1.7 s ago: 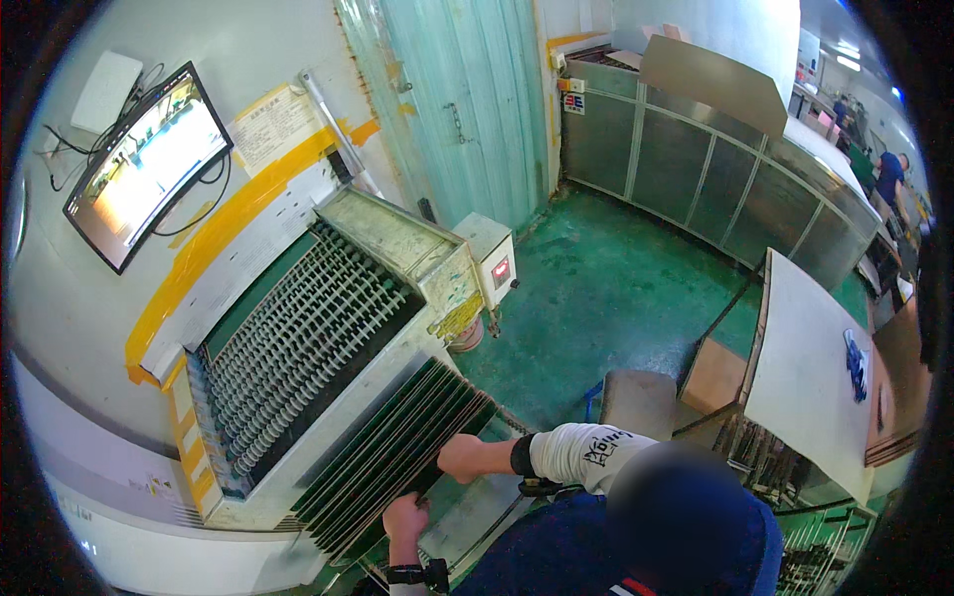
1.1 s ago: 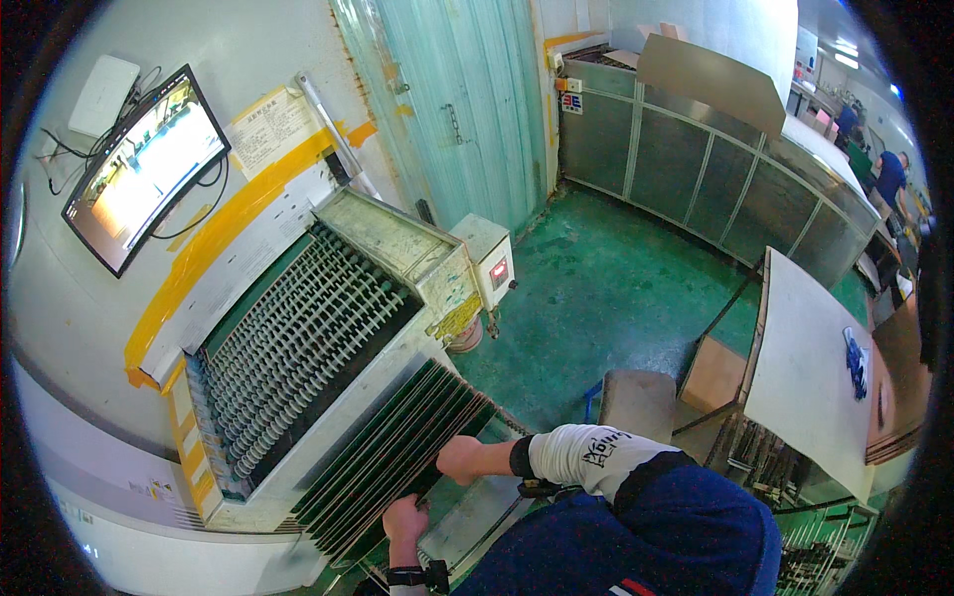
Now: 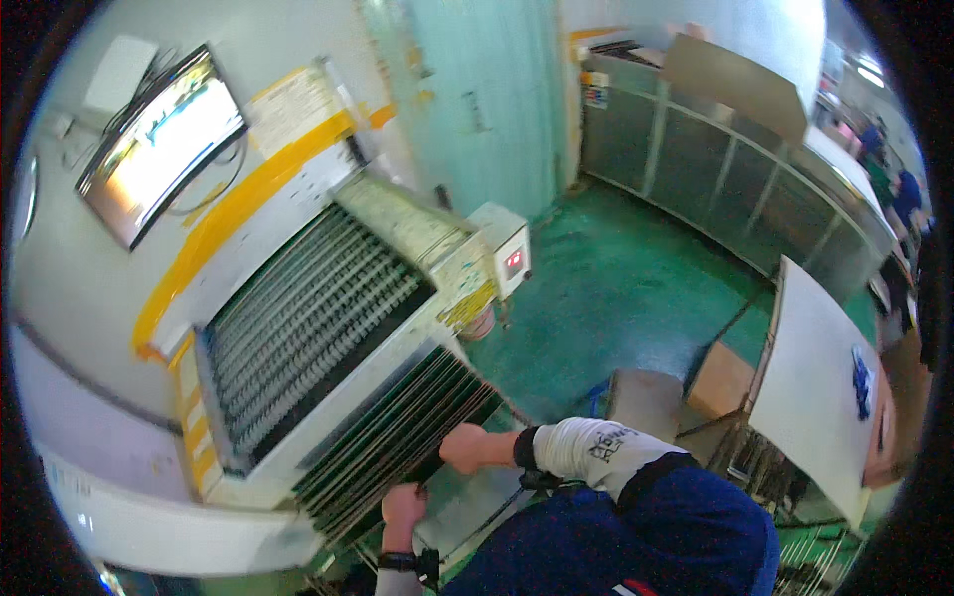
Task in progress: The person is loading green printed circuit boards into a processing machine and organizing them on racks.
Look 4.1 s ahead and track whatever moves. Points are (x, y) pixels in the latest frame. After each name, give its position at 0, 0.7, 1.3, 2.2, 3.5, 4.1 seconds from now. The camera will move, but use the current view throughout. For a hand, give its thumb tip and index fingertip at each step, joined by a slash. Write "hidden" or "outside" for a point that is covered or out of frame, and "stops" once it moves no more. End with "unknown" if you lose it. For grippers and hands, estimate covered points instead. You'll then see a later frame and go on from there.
green circuit board: (423, 468) (329, 450) (258, 312) (299, 305) (290, 286) (290, 286)
left hand: (427, 491)/(419, 492) (269, 495)/(254, 485) (262, 352)/(262, 332) (332, 350)/(305, 332) (416, 506)/(401, 485) (422, 515)/(409, 494)
right hand: (466, 464)/(463, 459) (559, 177)/(524, 185) (632, 352)/(633, 360) (632, 451)/(632, 459) (595, 465)/(601, 469) (593, 482)/(599, 488)

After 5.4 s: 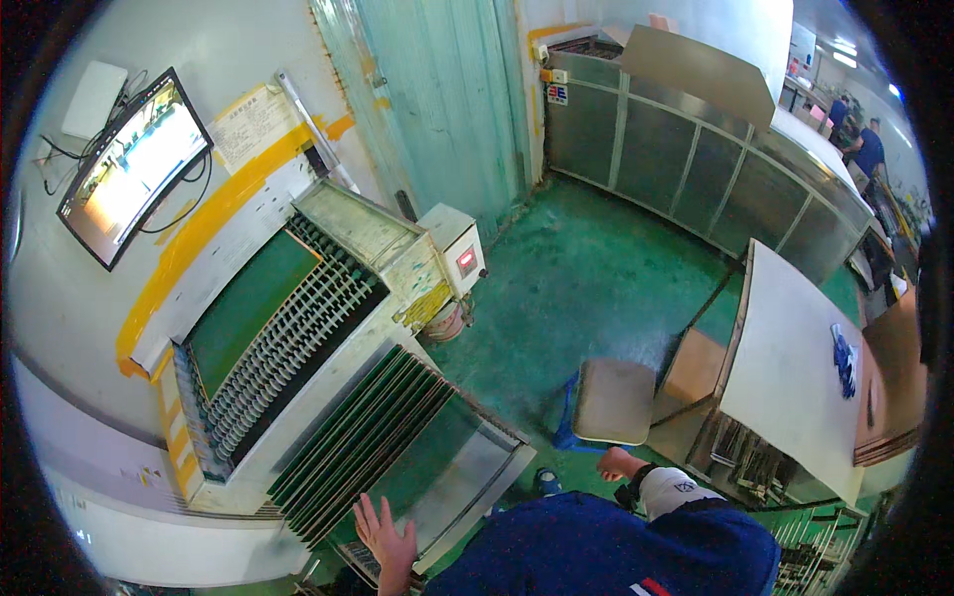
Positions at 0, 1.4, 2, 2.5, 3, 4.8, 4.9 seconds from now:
green circuit board: (405, 474) (414, 463) (415, 462) (415, 464) (412, 463) (255, 376) (268, 375)
left hand: (411, 529)/(382, 502) (375, 500)/(367, 498) (376, 501)/(369, 497) (377, 500)/(369, 499) (376, 504)/(367, 501) (228, 489)/(231, 470) (237, 485)/(241, 467)
right hand: (592, 466)/(596, 471) (610, 465)/(614, 467) (589, 464)/(596, 469) (591, 466)/(599, 470) (585, 468)/(593, 471) (577, 453)/(585, 456) (580, 451)/(586, 455)

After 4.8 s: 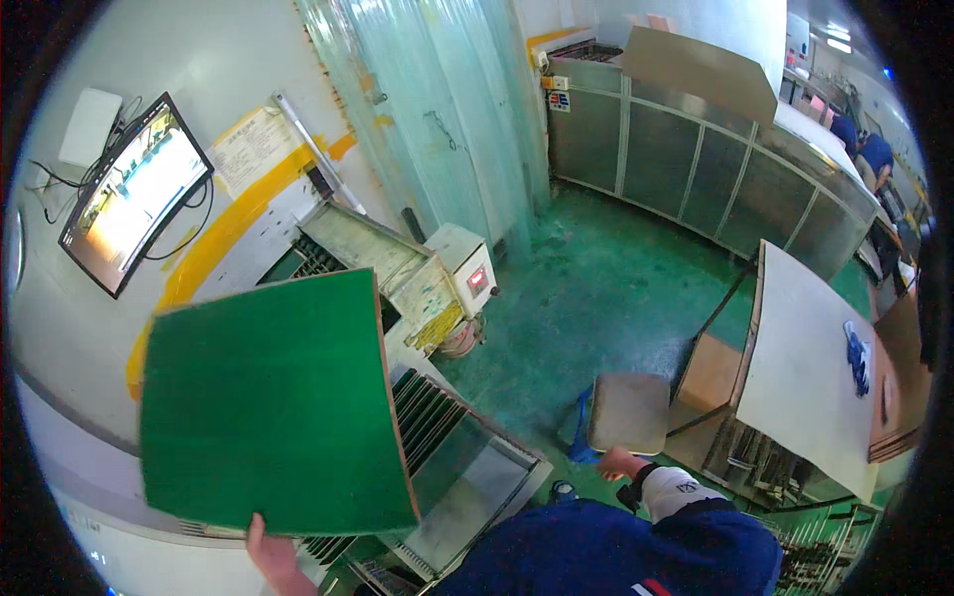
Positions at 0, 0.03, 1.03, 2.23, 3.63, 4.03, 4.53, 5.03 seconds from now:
green circuit board: (268, 405) (270, 406) (286, 413) (221, 392) (257, 355) (245, 349) stops
left hand: (245, 517)/(248, 497) (254, 513)/(258, 494) (308, 478)/(312, 468) (305, 408)/(325, 409) (291, 407)/(274, 397) (313, 435)/(296, 419) (395, 520)/(379, 505) (405, 525)/(386, 510)
right hand: (594, 467)/(602, 470) (597, 464)/(603, 468) (605, 476)/(613, 476) (617, 471)/(620, 476) (611, 490)/(616, 494) (607, 486)/(613, 488) (601, 480)/(609, 485) (596, 479)/(601, 482)

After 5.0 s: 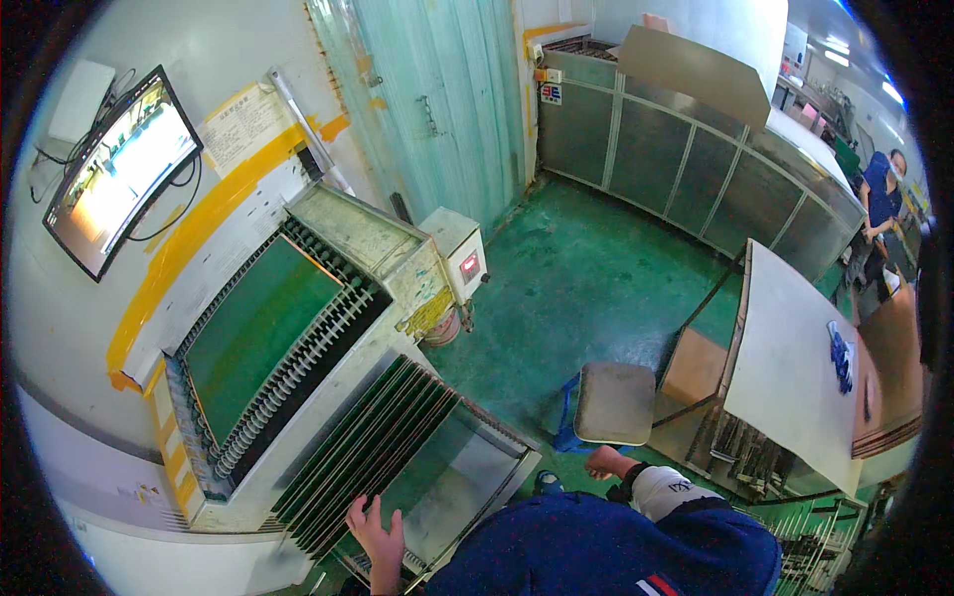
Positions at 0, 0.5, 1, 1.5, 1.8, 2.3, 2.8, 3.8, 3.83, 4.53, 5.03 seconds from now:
green circuit board: (405, 481) (405, 481) (419, 468) (410, 478) stops

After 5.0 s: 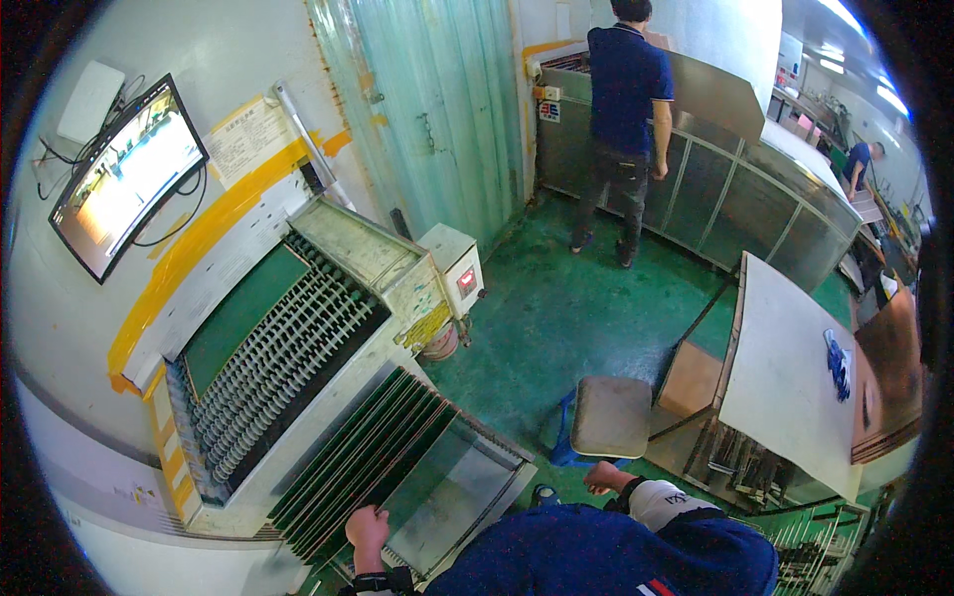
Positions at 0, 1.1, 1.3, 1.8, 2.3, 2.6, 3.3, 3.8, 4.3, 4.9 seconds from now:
green circuit board: (407, 487) (407, 482) (410, 482) (413, 476) (410, 481) (399, 464) (204, 383) (286, 406) (259, 385) (250, 369)
left hand: (386, 515)/(376, 516) (386, 515)/(373, 515) (384, 517)/(371, 517) (383, 515)/(370, 514) (384, 518)/(370, 517) (358, 517)/(345, 515) (194, 526)/(200, 508) (281, 457)/(283, 447) (278, 420)/(281, 410) (280, 392)/(304, 388)
right hand: (584, 482)/(591, 487) (583, 482)/(587, 490) (575, 484)/(581, 491) (576, 484)/(582, 491) (576, 480)/(579, 489) (577, 480)/(582, 485) (574, 479)/(580, 485) (603, 468)/(601, 480) (598, 475)/(599, 481) (594, 475)/(595, 480)

